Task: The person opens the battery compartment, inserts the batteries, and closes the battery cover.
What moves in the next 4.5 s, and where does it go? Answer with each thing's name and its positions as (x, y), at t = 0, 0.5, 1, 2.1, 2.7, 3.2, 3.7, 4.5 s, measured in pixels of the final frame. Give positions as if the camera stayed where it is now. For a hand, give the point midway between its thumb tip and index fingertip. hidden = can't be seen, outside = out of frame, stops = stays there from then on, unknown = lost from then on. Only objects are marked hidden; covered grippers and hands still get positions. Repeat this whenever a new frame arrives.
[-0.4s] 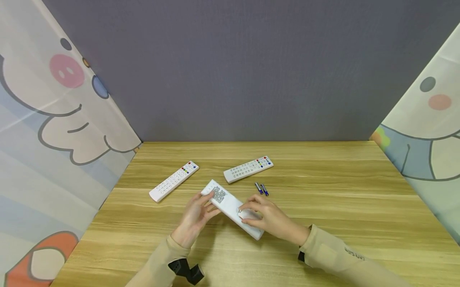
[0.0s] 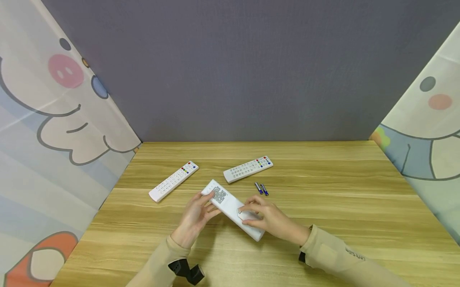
white remote control: (233, 210) (231, 207) (231, 207) (231, 204) (231, 202) (230, 197) (231, 198) (228, 202)
left hand: (211, 194) (209, 194) (208, 194) (207, 191) (207, 186) (212, 183) (218, 185) (219, 188)
right hand: (241, 222) (243, 229) (243, 227) (252, 231) (251, 229) (249, 226) (247, 226) (251, 231)

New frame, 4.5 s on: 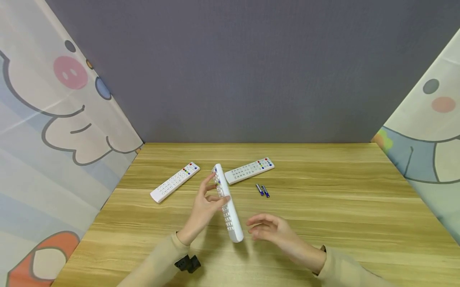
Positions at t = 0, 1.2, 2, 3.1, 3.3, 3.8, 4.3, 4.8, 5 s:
white remote control: (229, 203) (199, 198) (192, 196) (191, 193) stops
left hand: (220, 189) (205, 189) (202, 191) (198, 189) (199, 189) (201, 186) (216, 176) (233, 173) (239, 172)
right hand: (251, 232) (294, 225) (300, 220) (300, 221) (299, 222) (298, 222) (295, 221) stops

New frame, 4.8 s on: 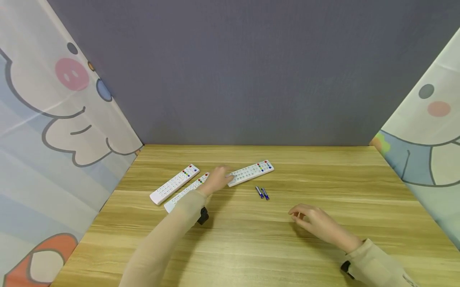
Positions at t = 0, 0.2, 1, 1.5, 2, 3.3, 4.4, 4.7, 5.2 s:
left hand: (233, 175) (239, 174) (252, 177) (251, 179) (251, 180) (249, 172) (245, 182) (245, 185) (246, 187)
right hand: (294, 221) (292, 221) (291, 220) (291, 221) (292, 222) (286, 222) (276, 213) (273, 210) (269, 209)

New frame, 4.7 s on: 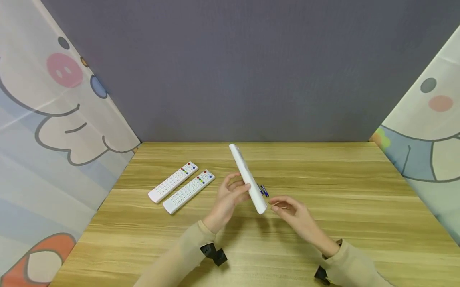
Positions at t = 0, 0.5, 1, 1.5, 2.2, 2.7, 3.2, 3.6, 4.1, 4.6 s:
white remote control: (248, 179) (248, 180) (250, 181) (250, 185) (249, 189) (247, 193) (246, 196) stops
left hand: (245, 183) (246, 185) (247, 186) (239, 181) (229, 179) (227, 183) (225, 184) stops
right hand: (273, 208) (269, 207) (268, 207) (270, 210) (271, 216) (272, 219) (270, 221) (268, 222) (265, 219) (259, 215)

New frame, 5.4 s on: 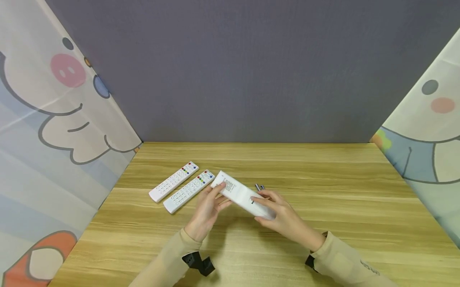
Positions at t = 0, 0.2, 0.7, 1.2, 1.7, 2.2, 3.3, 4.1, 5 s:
white remote control: (244, 196) (243, 196) (244, 198) (244, 199) (243, 199) (242, 199) (238, 201) (225, 201) (222, 200)
white battery cover: (262, 208) (261, 208) (262, 210) (262, 211) (262, 210) (263, 208) (267, 200) (288, 202) (298, 203)
left hand: (223, 186) (224, 186) (225, 188) (225, 189) (224, 189) (223, 188) (216, 188) (201, 190) (199, 190)
right hand: (255, 213) (254, 214) (255, 216) (256, 218) (256, 218) (257, 215) (266, 205) (287, 206) (296, 208)

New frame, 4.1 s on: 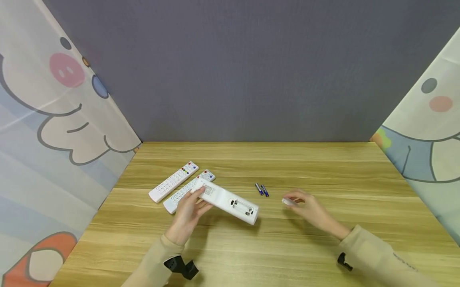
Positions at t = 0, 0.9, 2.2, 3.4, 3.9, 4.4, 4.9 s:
white battery cover: (288, 202) (299, 203) stops
right hand: (288, 206) (297, 208) (291, 203) (267, 190) stops

